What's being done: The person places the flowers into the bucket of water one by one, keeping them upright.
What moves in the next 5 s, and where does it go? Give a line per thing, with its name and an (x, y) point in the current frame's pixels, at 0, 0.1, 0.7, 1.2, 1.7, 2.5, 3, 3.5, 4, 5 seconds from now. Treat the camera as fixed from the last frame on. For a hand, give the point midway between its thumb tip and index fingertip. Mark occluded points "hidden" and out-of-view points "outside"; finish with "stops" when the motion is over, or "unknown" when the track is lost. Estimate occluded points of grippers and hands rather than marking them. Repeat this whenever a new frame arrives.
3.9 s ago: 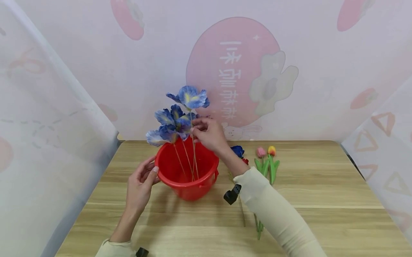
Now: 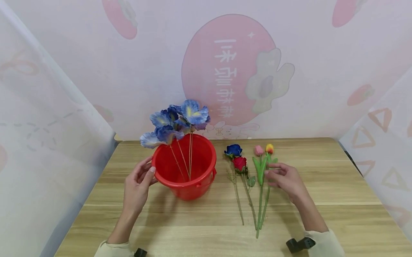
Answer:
yellow-orange tulip: (269, 179) (269, 179) (269, 178) (269, 178) (274, 170) (274, 159) (264, 146) (241, 128) (220, 118) (185, 125)
right hand: (258, 168) (259, 170) (263, 177) (262, 179) (266, 172) (265, 158) (252, 146) (231, 128) (210, 118) (177, 125)

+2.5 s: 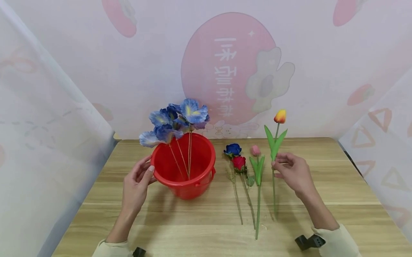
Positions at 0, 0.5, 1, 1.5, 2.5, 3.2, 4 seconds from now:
yellow-orange tulip: (273, 159) (262, 145) (239, 127) (218, 117) (183, 124) (182, 135) (181, 142)
right hand: (265, 158) (252, 145) (230, 128) (209, 117) (177, 124) (176, 137) (180, 144)

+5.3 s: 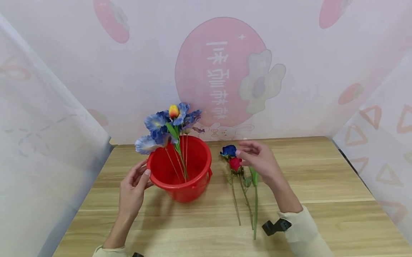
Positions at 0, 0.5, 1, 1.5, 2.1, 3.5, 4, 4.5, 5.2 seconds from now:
red rose: (242, 183) (242, 183) (242, 183) (242, 183) (242, 182) (231, 146) (220, 132) (210, 124) hidden
right hand: (230, 148) (235, 163) (236, 176) (236, 180) (234, 181) (224, 144) (213, 129) (203, 120) unknown

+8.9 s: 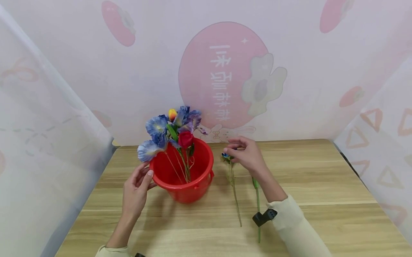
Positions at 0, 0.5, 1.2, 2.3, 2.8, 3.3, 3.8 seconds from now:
blue rose: (232, 177) (232, 177) (233, 174) (235, 164) (233, 147) (225, 130) (211, 112)
right hand: (218, 145) (226, 154) (226, 169) (227, 164) (225, 148) (217, 130) (203, 114)

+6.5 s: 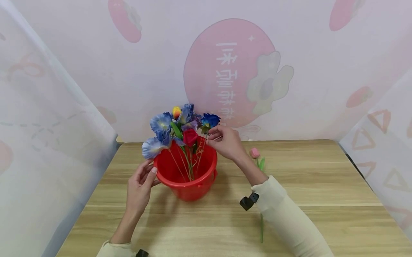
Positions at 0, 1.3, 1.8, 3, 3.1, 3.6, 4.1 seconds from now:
pink tulip: (260, 167) (260, 167) (260, 167) (263, 183) (264, 183) (265, 178) (271, 166)
right hand: (201, 137) (244, 149) (258, 162) (251, 180) (251, 180) (253, 176) (256, 161)

